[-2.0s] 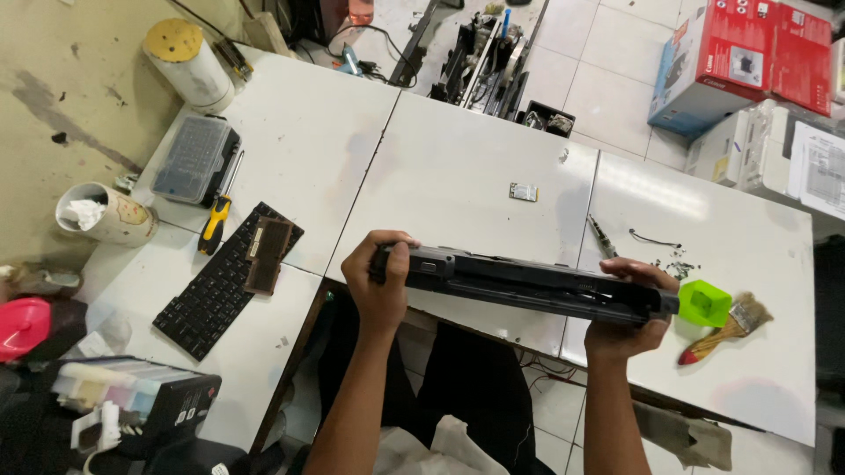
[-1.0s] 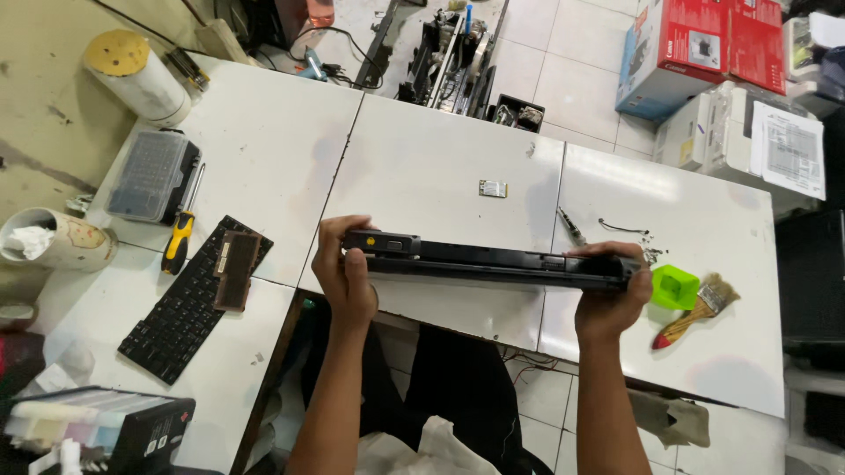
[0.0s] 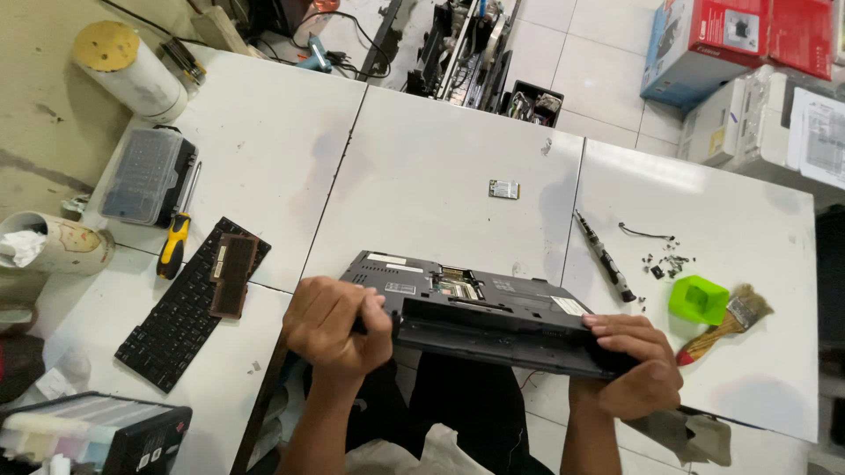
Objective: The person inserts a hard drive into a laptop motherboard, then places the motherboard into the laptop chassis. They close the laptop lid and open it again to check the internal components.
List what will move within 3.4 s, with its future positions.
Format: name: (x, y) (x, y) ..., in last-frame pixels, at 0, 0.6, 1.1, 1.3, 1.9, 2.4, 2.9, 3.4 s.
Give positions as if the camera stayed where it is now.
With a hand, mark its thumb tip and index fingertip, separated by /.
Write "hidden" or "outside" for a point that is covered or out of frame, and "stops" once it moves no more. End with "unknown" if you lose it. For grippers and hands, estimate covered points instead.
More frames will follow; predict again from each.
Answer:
black Acer laptop: (478, 314) (482, 313) (481, 323) (478, 322) (485, 276) (455, 265) stops
left hand: (367, 292)/(379, 307) (413, 367)/(383, 329) (411, 379)/(386, 343) (412, 374)/(388, 338) (407, 287)/(374, 250) (400, 209)/(353, 189) (422, 307)/(414, 220) (402, 340)/(428, 265)
right hand: (660, 359)/(604, 340) (687, 350)/(616, 339) (577, 397)/(608, 316) (579, 353)/(583, 321) (568, 293)/(599, 257) (522, 221)/(556, 198) (480, 365)/(468, 275) (496, 343)/(471, 273)

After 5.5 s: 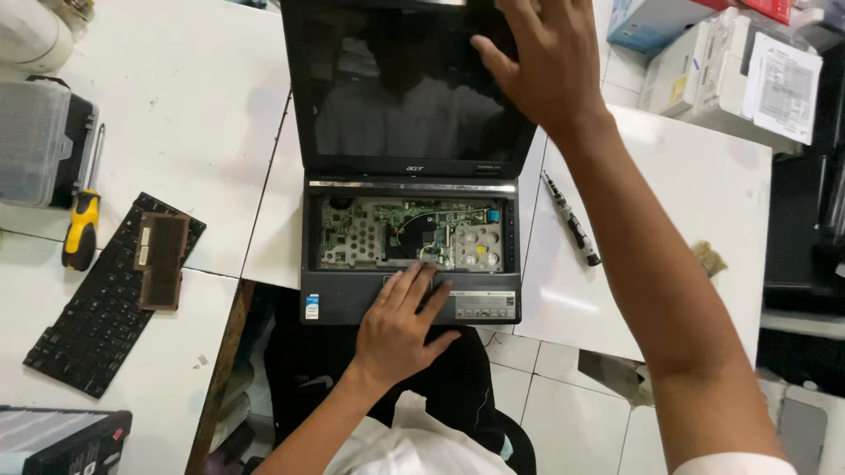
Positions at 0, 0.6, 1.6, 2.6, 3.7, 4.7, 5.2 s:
black Acer laptop: (412, 185) (411, 184) (413, 186) (413, 186) (413, 186) (413, 186) (417, 203)
left hand: (459, 329)/(450, 281) (441, 305)/(443, 288) (455, 283)/(428, 232) (458, 283)/(470, 262) (383, 245)/(356, 186) (320, 264)/(295, 253) (316, 264)/(272, 237)
right hand: (483, 37)/(497, 24) (432, 219)/(431, 212) (507, 229)/(492, 211) (640, 253)/(594, 290) (495, 217)/(491, 191) (511, 241)/(521, 216) (474, 306)/(468, 283)

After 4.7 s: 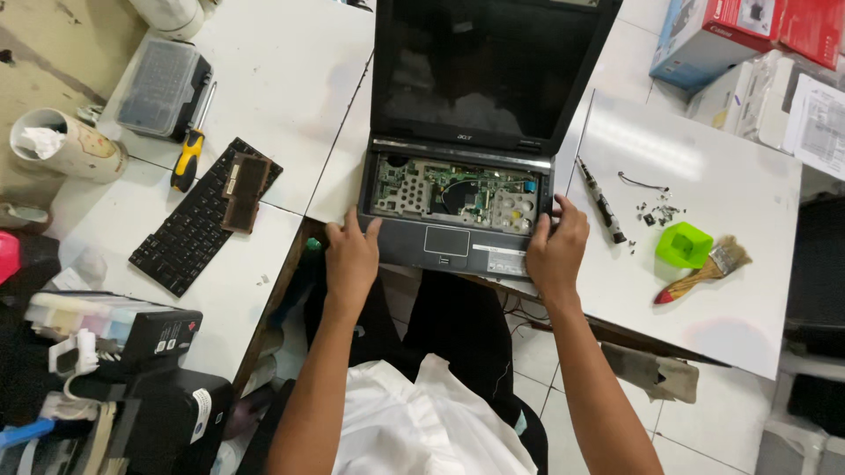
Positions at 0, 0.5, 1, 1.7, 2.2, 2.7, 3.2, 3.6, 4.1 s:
black Acer laptop: (462, 158) (467, 163) (455, 158) (456, 138) (479, 75) (486, 73) (445, 210) (441, 200) (434, 194)
left hand: (376, 219)/(354, 211) (375, 213)/(341, 190) (396, 239)/(398, 189) (405, 178)/(389, 156) (406, 82)/(385, 52) (392, 30)/(346, 32) (385, 251)/(363, 222) (376, 171)/(352, 152) (366, 131)/(333, 122)
right hand: (542, 218)/(553, 196) (506, 261)/(503, 238) (517, 224)/(513, 203) (535, 200)/(551, 173) (576, 108)/(616, 79) (632, 71)/(696, 15) (550, 260)/(578, 230) (540, 177)/(554, 147) (512, 140)/(521, 132)

